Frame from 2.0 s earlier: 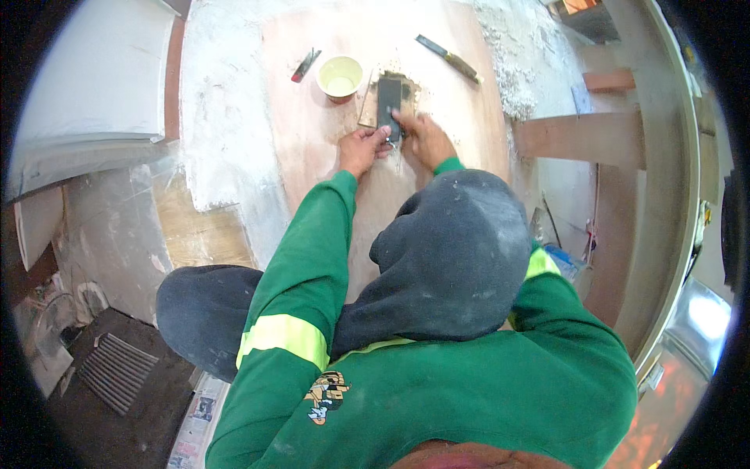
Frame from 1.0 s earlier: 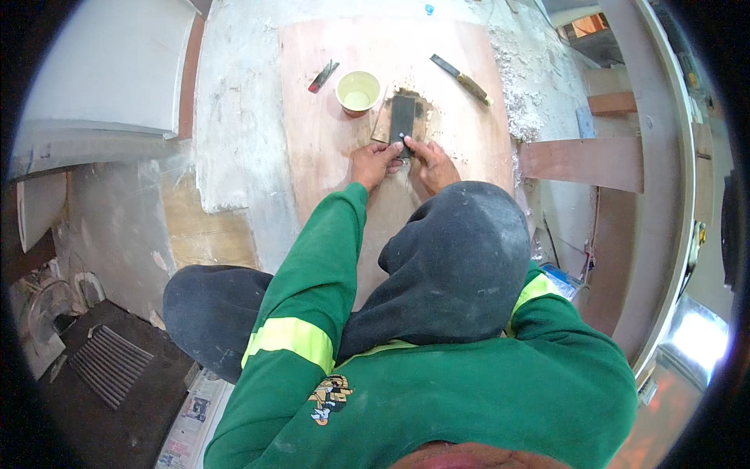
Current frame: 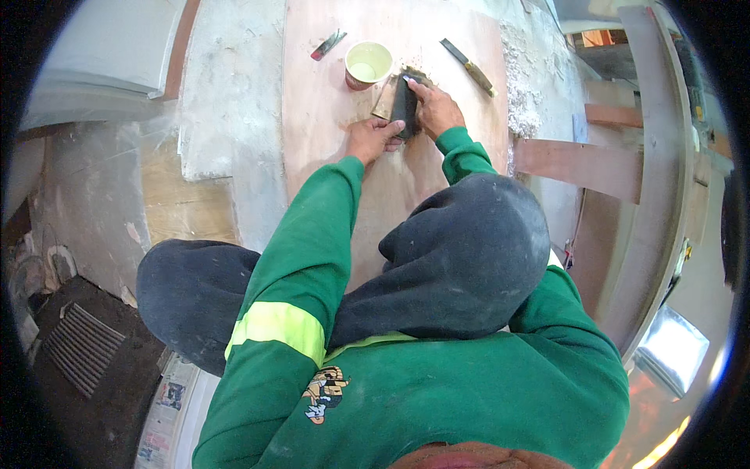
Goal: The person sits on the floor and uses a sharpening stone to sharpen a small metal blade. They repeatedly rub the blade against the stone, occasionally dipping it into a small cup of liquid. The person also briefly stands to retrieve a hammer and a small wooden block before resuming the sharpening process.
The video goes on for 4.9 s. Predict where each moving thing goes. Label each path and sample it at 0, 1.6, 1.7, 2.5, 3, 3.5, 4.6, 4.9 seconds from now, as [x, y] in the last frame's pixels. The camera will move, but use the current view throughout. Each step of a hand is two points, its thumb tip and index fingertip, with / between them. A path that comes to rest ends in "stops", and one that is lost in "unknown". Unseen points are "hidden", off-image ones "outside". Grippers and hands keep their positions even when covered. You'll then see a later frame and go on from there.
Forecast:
narrow chisel with dark wooden handle: [424, 89] hidden hidden hidden [447, 148] [459, 161] [484, 138] [487, 144]
left hand: [402, 123]/[396, 129] [399, 125]/[394, 131] [399, 125]/[395, 132] [398, 125]/[393, 131] [401, 141]/[392, 147] [460, 114]/[461, 114] [482, 127]/[486, 122] [489, 129]/[489, 130]
right hand: [426, 99]/[410, 81] [416, 131]/[403, 108] [417, 128]/[404, 106] [421, 98]/[409, 79] [449, 119]/[435, 117] [458, 131]/[443, 128] [483, 144]/[476, 131] [481, 146]/[472, 134]

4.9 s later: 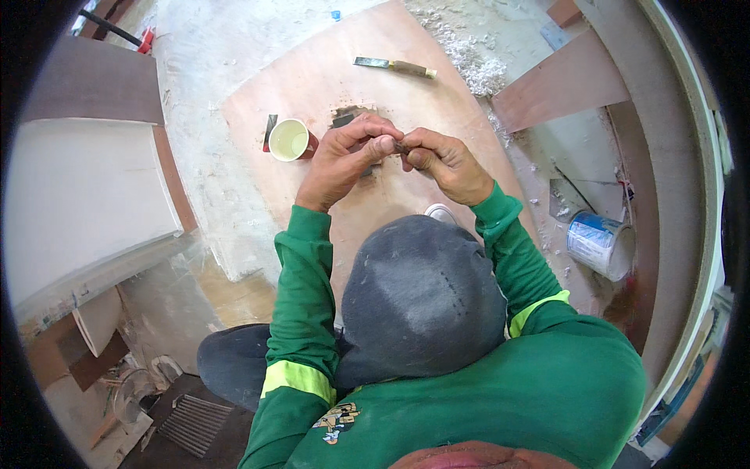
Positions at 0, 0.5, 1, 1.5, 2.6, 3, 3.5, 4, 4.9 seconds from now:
narrow chisel with dark wooden handle: [410, 152] [413, 171] [418, 178] [416, 177] [528, 24] [457, 89] [414, 131] [396, 125] [331, 105]
wide chisel with light wooden handle: [396, 67] [396, 67] [396, 67] [396, 67] [396, 67] [396, 67] [396, 67] [403, 65] [242, 73]
small flat metal blade with red end: [270, 132] [270, 132] [270, 132] [270, 132] [270, 132] [270, 132] [271, 137] [272, 145] [200, 102]
left hand: [392, 142]/[400, 138] [389, 139]/[399, 138] [386, 135]/[397, 135] [384, 132]/[394, 132] [166, 158]/[166, 152] [265, 137]/[247, 133] [278, 148]/[269, 149] [283, 154]/[268, 154] [204, 85]/[218, 74]
right hand: [409, 156]/[395, 149] [405, 156]/[392, 151] [405, 155]/[396, 157] [403, 153]/[396, 157] [454, 21]/[448, 12] [437, 99]/[448, 96] [402, 139]/[415, 132] [414, 84]/[423, 75] [263, 117]/[286, 96]

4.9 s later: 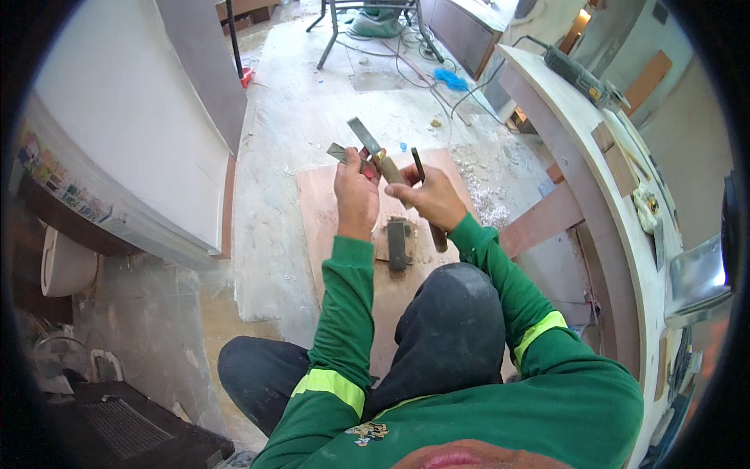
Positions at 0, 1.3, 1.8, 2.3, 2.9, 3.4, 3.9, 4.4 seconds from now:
narrow chisel with dark wooden handle: [429, 202] [344, 138] [285, 177] [244, 265] hidden hidden hidden hidden
wide chisel with light wooden handle: [380, 159] [342, 163] [267, 167] [212, 268] hidden hidden hidden hidden
small flat metal blade with red end: [349, 159] [324, 141] [288, 120] [248, 175] hidden hidden hidden hidden
left hand: [351, 151]/[356, 149] [338, 145]/[337, 138] [279, 135]/[287, 134] [223, 220]/[248, 226] unknown
right hand: [392, 191]/[400, 187] [358, 223]/[377, 171] [357, 304]/[359, 263] [379, 347]/[390, 332] [621, 325]/[616, 318] [552, 445]/[547, 444] [581, 434]/[576, 437] [582, 413]/[574, 421]

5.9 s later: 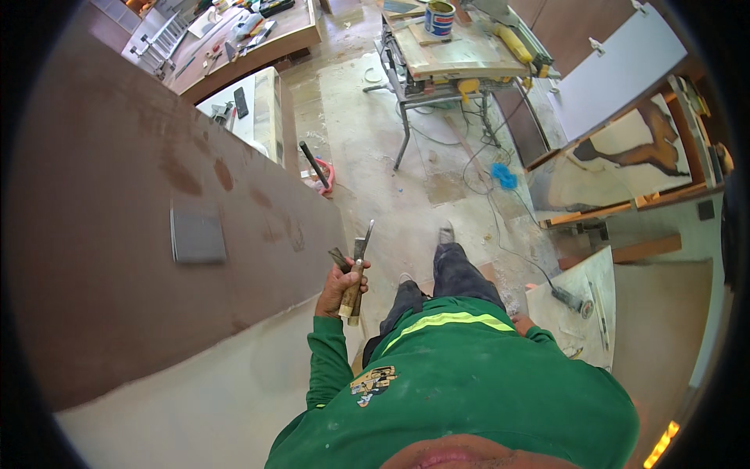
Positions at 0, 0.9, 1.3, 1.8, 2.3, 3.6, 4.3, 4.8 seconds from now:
narrow chisel with dark wooden handle: [360, 276] [297, 96] [264, 70] [248, 45] [218, 55] [218, 45] [228, 51] [227, 51]
wide chisel with light wooden handle: [353, 279] [294, 112] [263, 78] [248, 48] [219, 58] [216, 46] [220, 50] [223, 53]
small flat metal blade with red end: [340, 260] [274, 94] [244, 69] [231, 41] [205, 51] hidden hidden hidden
left hand: [357, 275]/[352, 263] [284, 94]/[285, 97] [255, 62]/[255, 68] [241, 34]/[238, 41] [214, 45]/[211, 50] [220, 41]/[217, 44] [226, 46]/[221, 45] [218, 74]/[213, 78]
right hand: [508, 323]/[508, 323] [350, 114]/[354, 115] [338, 86]/[342, 89] [324, 44]/[328, 46] [325, 30]/[329, 33] [242, 55]/[251, 53] [233, 60]/[243, 57] [233, 61]/[242, 58]

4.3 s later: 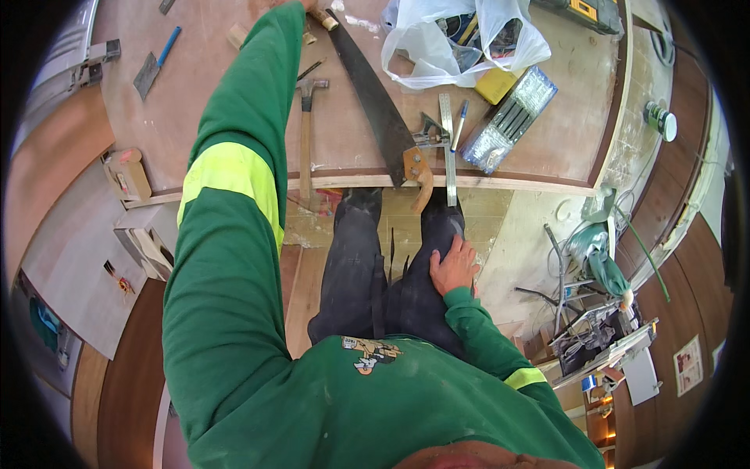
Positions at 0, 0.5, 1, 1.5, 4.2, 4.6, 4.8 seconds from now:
claw hammer with wooden handle: [306, 135] [306, 124] [382, 224] [500, 357] outside stops
left hand: outside [325, 140]/[301, 137] [392, 219]/[376, 204] [532, 344]/[541, 324] unknown
right hand: [438, 253]/[459, 237] [438, 256]/[457, 243] [430, 257]/[413, 243] [514, 320]/[507, 326] outside outside outside

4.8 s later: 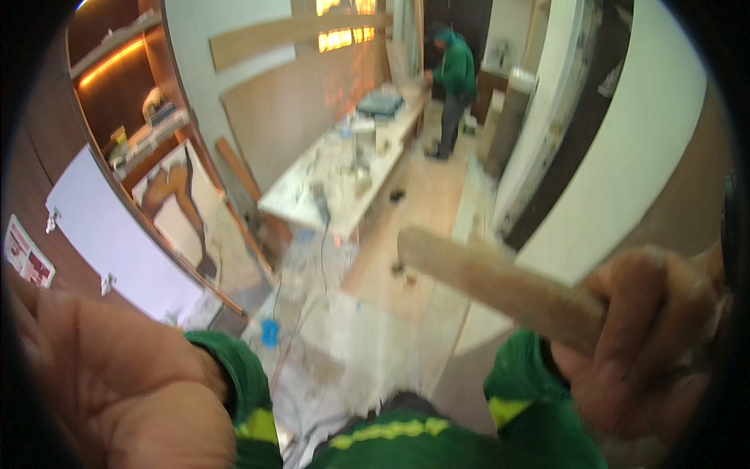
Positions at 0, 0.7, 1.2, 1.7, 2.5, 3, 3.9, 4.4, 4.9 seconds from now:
claw hammer with wooden handle: [562, 311] [507, 177] [485, 248] [494, 217] [489, 238] [461, 196] [432, 166] [434, 160] [424, 159]
left hand: [206, 456]/[182, 383] [299, 142]/[280, 124] [358, 197]/[347, 188] [391, 227]/[375, 224] [371, 182]/[364, 183] unknown
right hand: [670, 376]/[673, 378] [522, 178]/[516, 160] [477, 228]/[475, 236] [483, 200]/[483, 208] [482, 239]/[486, 242] [456, 200]/[460, 202] [435, 167]/[437, 166] [437, 161]/[437, 163] [430, 161]/[430, 162]

